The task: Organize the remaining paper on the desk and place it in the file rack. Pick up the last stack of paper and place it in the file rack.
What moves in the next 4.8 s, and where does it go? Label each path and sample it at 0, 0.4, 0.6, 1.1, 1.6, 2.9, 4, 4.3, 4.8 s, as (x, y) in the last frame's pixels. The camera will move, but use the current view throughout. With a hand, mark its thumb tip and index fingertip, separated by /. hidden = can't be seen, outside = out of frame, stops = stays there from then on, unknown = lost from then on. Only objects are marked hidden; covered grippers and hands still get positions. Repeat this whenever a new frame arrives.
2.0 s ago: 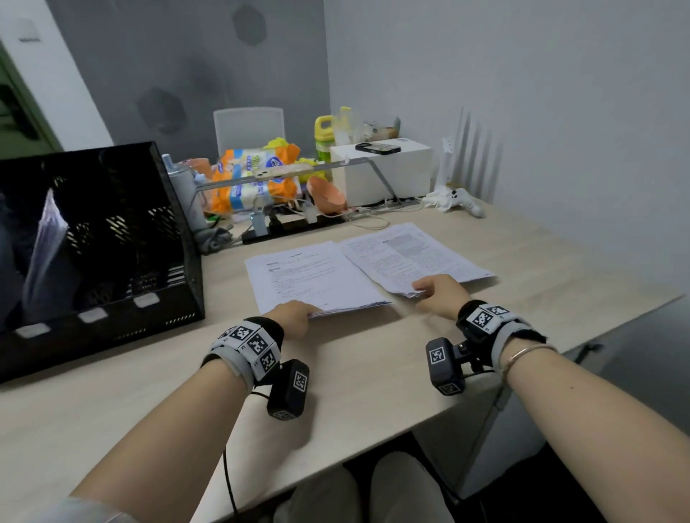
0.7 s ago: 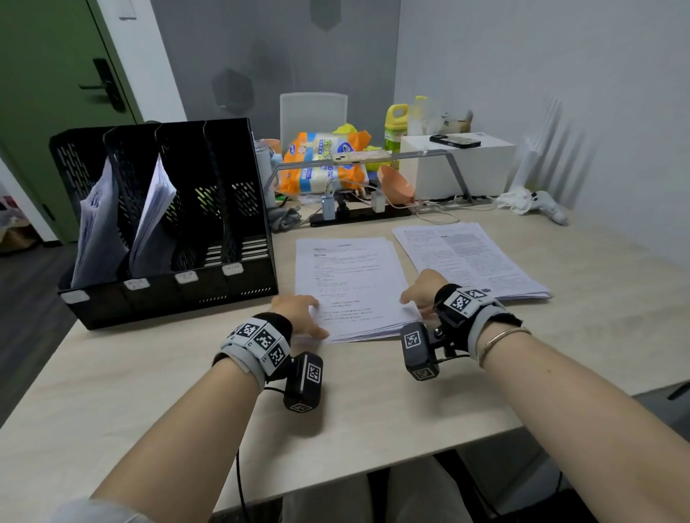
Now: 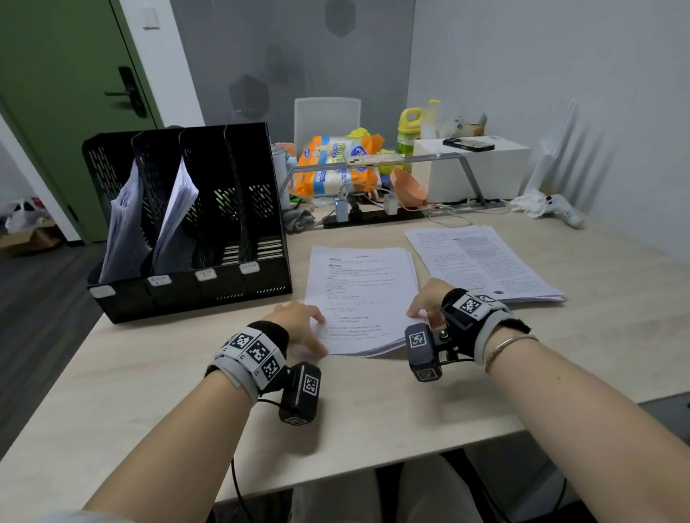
stack of single-column printed papers: (361, 299) (368, 293) (369, 268) (368, 213) (375, 225) (368, 228) (365, 231) (371, 234) (362, 242)
left hand: (327, 355)/(322, 321) (332, 346)/(324, 320) (335, 302)/(326, 288) (324, 238)/(315, 237) (331, 222)/(326, 214) (317, 231)/(314, 229) (329, 243)/(321, 236) (345, 252)/(348, 249) (319, 252)/(329, 258)
right hand: (411, 315)/(420, 311) (416, 300)/(413, 287) (424, 281)/(418, 266) (426, 262)/(415, 236) (412, 230)/(404, 227) (421, 233)/(419, 219) (414, 254)/(409, 239) (412, 255)/(410, 240) (406, 233)/(408, 211)

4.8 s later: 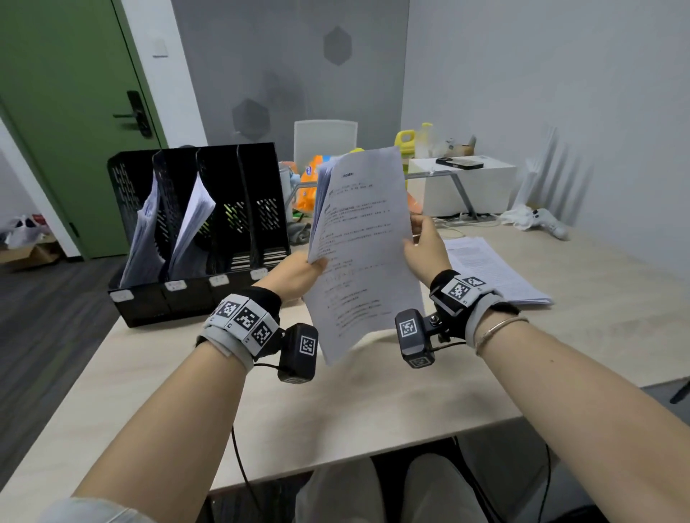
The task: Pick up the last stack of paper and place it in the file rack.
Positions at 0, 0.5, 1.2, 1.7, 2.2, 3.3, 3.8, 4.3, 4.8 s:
stack of single-column printed papers: (364, 248) (269, 217) (193, 178) (219, 173) (240, 198) (236, 227) stops
stack of two-column printed papers: (491, 271) (491, 271) (491, 271) (491, 271) (491, 271) (491, 271) (469, 270) (460, 266) (436, 291)
left hand: (327, 255)/(334, 262) (244, 230)/(251, 253) (186, 196)/(198, 214) (209, 218)/(208, 223) (234, 239)/(226, 247) (396, 251)/(393, 242) (424, 274)/(425, 271) (425, 258)/(422, 262) (403, 301)/(413, 297)
right hand: (404, 240)/(405, 220) (301, 258)/(299, 247) (234, 259)/(235, 241) (239, 273)/(236, 251) (258, 271)/(248, 260) (460, 285)/(454, 269) (473, 310)/(468, 291) (476, 293)/(483, 300) (451, 339)/(439, 320)

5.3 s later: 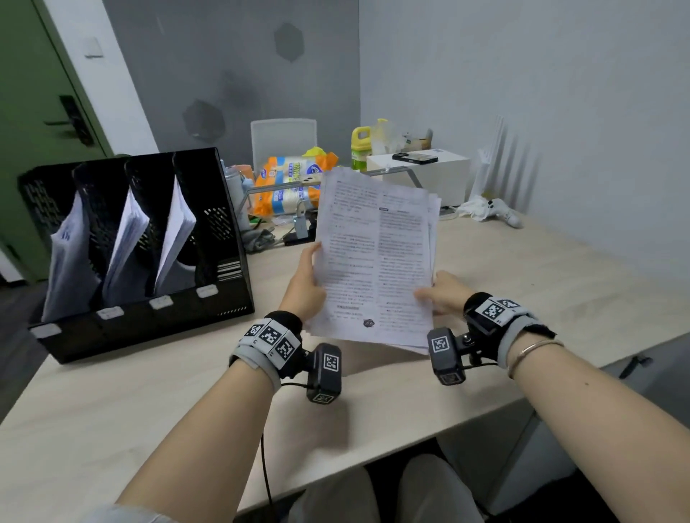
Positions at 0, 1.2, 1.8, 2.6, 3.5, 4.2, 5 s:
stack of two-column printed papers: (375, 261) (344, 249) (347, 241) (348, 241) (352, 242) (340, 249) (228, 235)
left hand: (321, 285)/(321, 242) (308, 255)/(297, 248) (303, 242)/(291, 241) (297, 231)/(286, 228) (311, 250)/(300, 248) (305, 268)/(310, 278) (190, 241)/(208, 267)
right hand: (415, 294)/(409, 290) (373, 262)/(366, 254) (391, 241)/(380, 239) (396, 231)/(388, 223) (395, 249)/(392, 240) (389, 243)/(378, 240) (236, 275)/(258, 251)

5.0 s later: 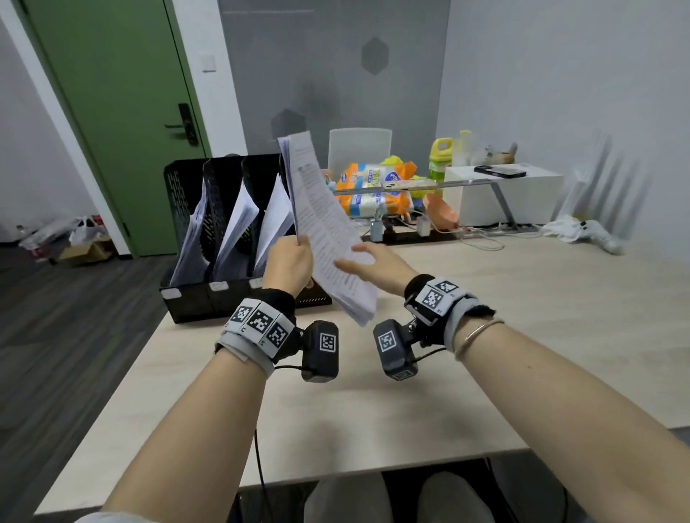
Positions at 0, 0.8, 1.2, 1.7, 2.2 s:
stack of two-column printed papers: (326, 229) (270, 172) (296, 175) (316, 195) (313, 213)
left hand: (300, 230)/(311, 254) (270, 187)/(275, 209) (289, 212)/(287, 220) (303, 243)/(302, 244) (308, 244)/(288, 237)
right hand: (334, 264)/(349, 246) (308, 267)/(305, 259) (315, 278)/(309, 254) (322, 293)/(320, 261) (326, 290)/(325, 262)

